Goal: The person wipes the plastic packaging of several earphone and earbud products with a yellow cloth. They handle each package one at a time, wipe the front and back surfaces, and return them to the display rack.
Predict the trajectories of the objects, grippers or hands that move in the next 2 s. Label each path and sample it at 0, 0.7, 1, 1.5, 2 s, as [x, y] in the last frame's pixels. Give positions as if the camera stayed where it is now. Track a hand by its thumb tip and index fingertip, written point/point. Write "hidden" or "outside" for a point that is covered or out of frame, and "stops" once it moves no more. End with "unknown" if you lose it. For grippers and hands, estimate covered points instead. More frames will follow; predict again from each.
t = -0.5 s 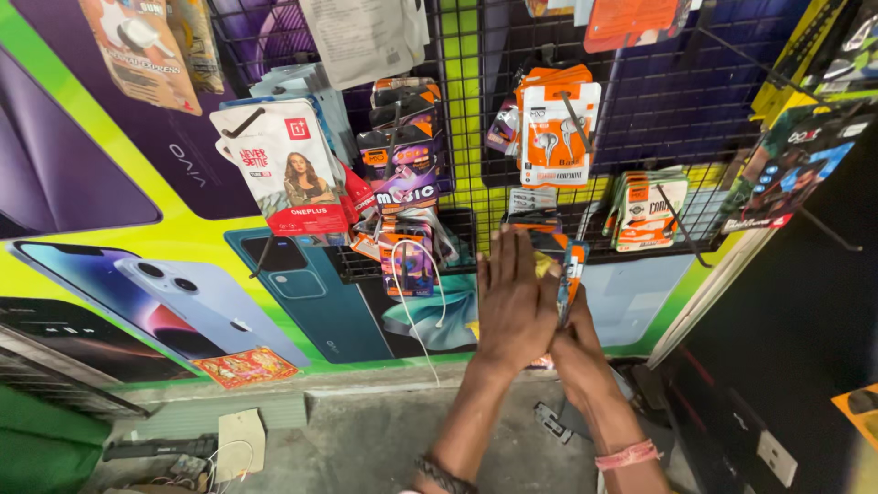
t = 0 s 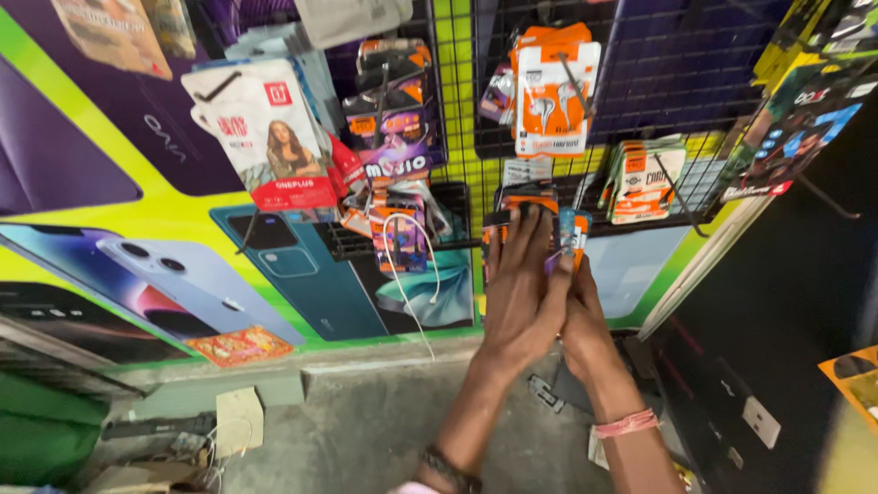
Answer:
yellow cloth: [516, 277] [484, 340] [489, 312] [498, 267] [492, 275]
stack of purple and orange earphone packages: [538, 272] [533, 286] [531, 299] [513, 301] [519, 293]
left hand: [558, 266]/[543, 225] [555, 305]/[540, 254] [511, 262]/[481, 222] [478, 286]/[481, 244] [508, 314]/[501, 262]
right hand: [549, 278]/[561, 242] [558, 285]/[558, 255] [538, 293]/[534, 267] [511, 299]/[519, 281] [524, 287]/[537, 262]

